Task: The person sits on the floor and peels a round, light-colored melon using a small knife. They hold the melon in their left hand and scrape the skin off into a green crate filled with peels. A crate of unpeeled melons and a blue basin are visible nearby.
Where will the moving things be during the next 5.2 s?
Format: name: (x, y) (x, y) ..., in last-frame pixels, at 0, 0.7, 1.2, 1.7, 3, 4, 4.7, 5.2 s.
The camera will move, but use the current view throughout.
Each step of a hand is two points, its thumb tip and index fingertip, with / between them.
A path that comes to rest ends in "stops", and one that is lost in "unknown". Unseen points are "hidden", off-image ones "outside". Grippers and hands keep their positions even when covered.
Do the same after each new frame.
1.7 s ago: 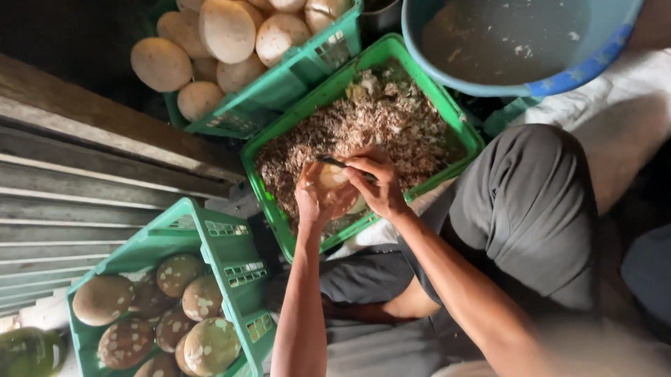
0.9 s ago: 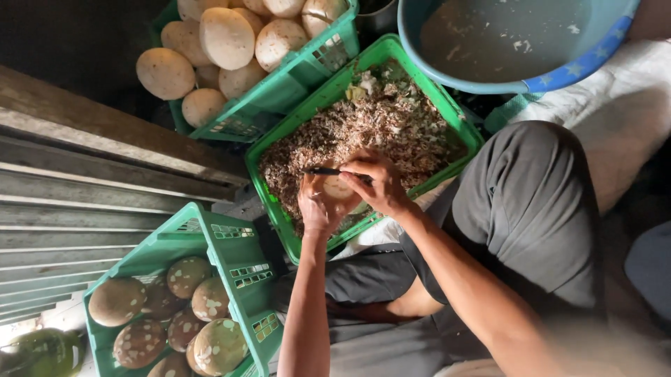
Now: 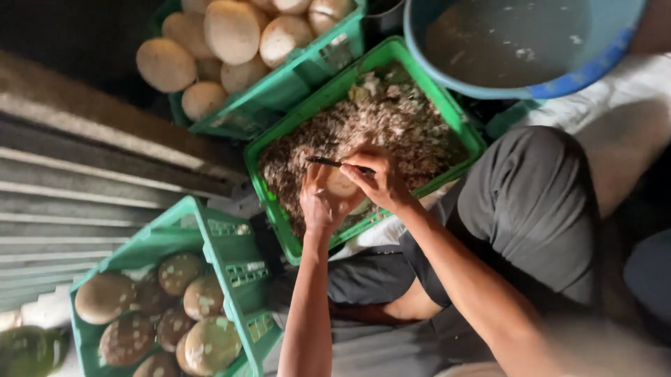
small dark knife: (338, 163) (348, 160) (357, 161) (364, 145) (360, 147) (345, 158) (348, 158) (364, 135)
left hand: (363, 191)/(337, 160) (358, 193)/(337, 157) (357, 187)/(331, 154) (361, 210)/(337, 155) (365, 197)/(329, 155) (353, 199)/(327, 162) (358, 198)/(326, 161) (360, 195)/(327, 156)
right hand: (340, 162)/(340, 161) (349, 167)/(349, 160) (353, 163)/(353, 158) (362, 151)/(359, 150) (358, 153)/(357, 153) (345, 163)/(342, 162) (346, 162)/(343, 161) (365, 143)/(364, 143)

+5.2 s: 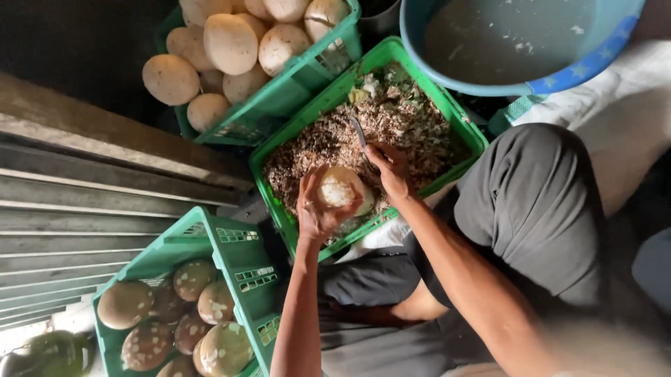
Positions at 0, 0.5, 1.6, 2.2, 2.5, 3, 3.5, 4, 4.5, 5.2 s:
small dark knife: (364, 141) (353, 155) (335, 174) (347, 164) (358, 151) (355, 160) (354, 164) (331, 186) (328, 189) (343, 169)
left hand: (361, 202)/(328, 164) (367, 217)/(337, 152) (344, 203)/(334, 168) (349, 202)/(335, 169) (367, 191)/(328, 167) (378, 203)/(325, 164) (371, 201)/(330, 165) (365, 196)/(331, 169) (366, 198)/(329, 173) (370, 198)/(330, 173)
right hand: (365, 150)/(364, 149) (357, 160)/(354, 161) (340, 170)/(339, 172) (346, 167)/(348, 164) (358, 157)/(358, 158) (358, 165)/(359, 164) (356, 169)/(360, 164) (342, 180)/(343, 180) (337, 180)/(338, 181) (344, 177)/(346, 176)

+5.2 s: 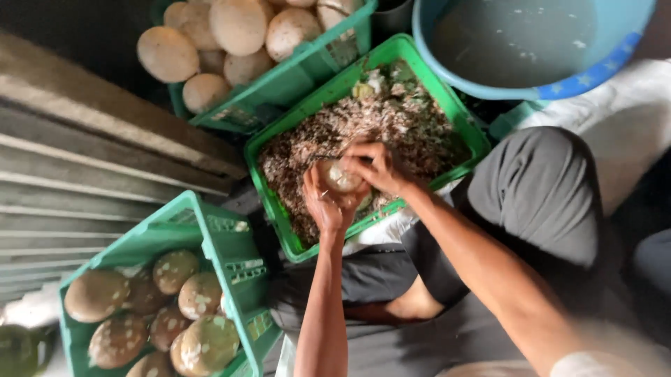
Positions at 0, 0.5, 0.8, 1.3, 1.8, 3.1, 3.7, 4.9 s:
small dark knife: (342, 157) (339, 160) (323, 181) (349, 150) (343, 150) (336, 163) (356, 155) (355, 145)
left hand: (365, 190)/(326, 161) (360, 185)/(323, 158) (365, 184)/(326, 161) (362, 189)/(324, 156) (358, 197)/(334, 151) (372, 187)/(337, 152) (370, 186)/(333, 153) (378, 198)/(335, 140)
right hand: (343, 166)/(344, 165) (338, 163)/(339, 161) (328, 175)/(332, 175) (350, 155)/(350, 158) (344, 154)/(346, 156) (342, 161)/(343, 162) (349, 159)/(347, 158) (354, 148)/(356, 152)

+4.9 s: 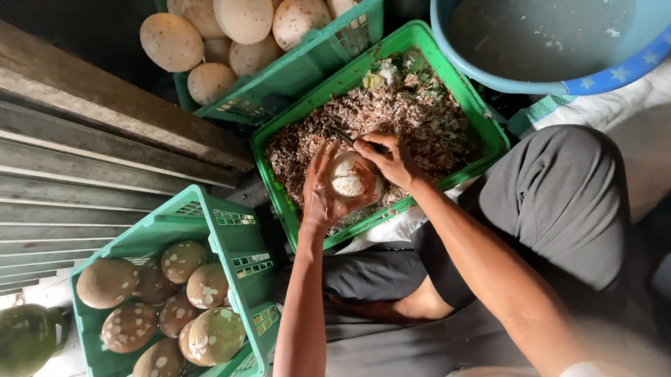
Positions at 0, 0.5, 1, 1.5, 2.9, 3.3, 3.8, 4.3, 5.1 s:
small dark knife: (354, 142) (329, 158) (335, 160) (341, 152) (328, 159) (320, 172) (320, 184) (327, 173) (349, 143)
left hand: (378, 196)/(334, 138) (374, 183)/(340, 164) (367, 188)/(339, 162) (374, 179)/(338, 151) (372, 184)/(342, 162) (372, 178)/(344, 153) (374, 176)/(343, 155) (373, 173)/(341, 150) (373, 176)/(336, 151)
right hand: (354, 146)/(356, 150) (338, 159)/(338, 163) (338, 163)/(339, 164) (343, 160)/(344, 161) (334, 163)/(337, 164) (330, 167)/(334, 167) (332, 173)/(335, 170) (339, 172)/(341, 171) (351, 151)/(353, 150)

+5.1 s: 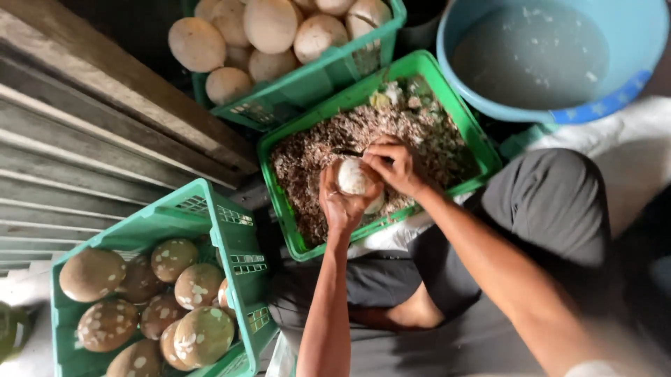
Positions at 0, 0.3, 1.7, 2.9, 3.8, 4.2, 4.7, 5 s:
small dark knife: (359, 154) (374, 145) (348, 164) (367, 154) (367, 153) (342, 174) stops
left hand: (379, 187)/(345, 162) (383, 182)/(336, 160) (386, 190)/(353, 162) (386, 199)/(360, 154) (388, 199)/(355, 158) (379, 188)/(348, 157) (381, 186)/(355, 156) (383, 188)/(350, 153)
right hand: (361, 162)/(362, 162) (376, 151)/(376, 155) (351, 169)/(352, 170) (368, 155)/(371, 163) (371, 151)/(373, 161) (356, 171)/(358, 173) (354, 175)/(356, 174) (359, 171)/(359, 174)

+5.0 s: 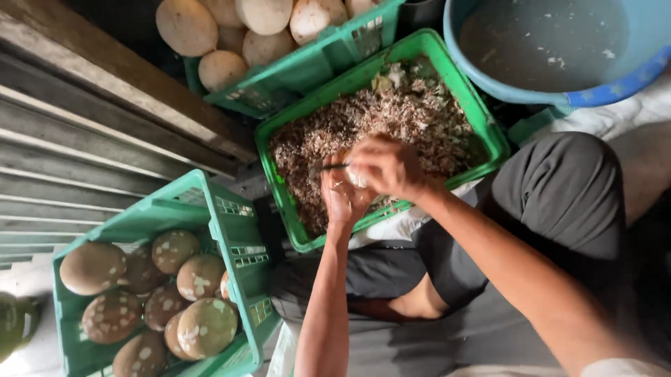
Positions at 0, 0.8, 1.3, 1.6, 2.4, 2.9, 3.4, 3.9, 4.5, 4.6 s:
small dark knife: (340, 165) (367, 150) (354, 146) (357, 157) (366, 153) (366, 158) (355, 155) (366, 142) stops
right hand: (355, 165)/(355, 168) (365, 161)/(367, 161) (356, 154)/(358, 154) (354, 157)/(358, 156) (364, 156)/(365, 157) (366, 160)/(364, 159) (357, 160)/(359, 162) (371, 145)/(368, 149) stops

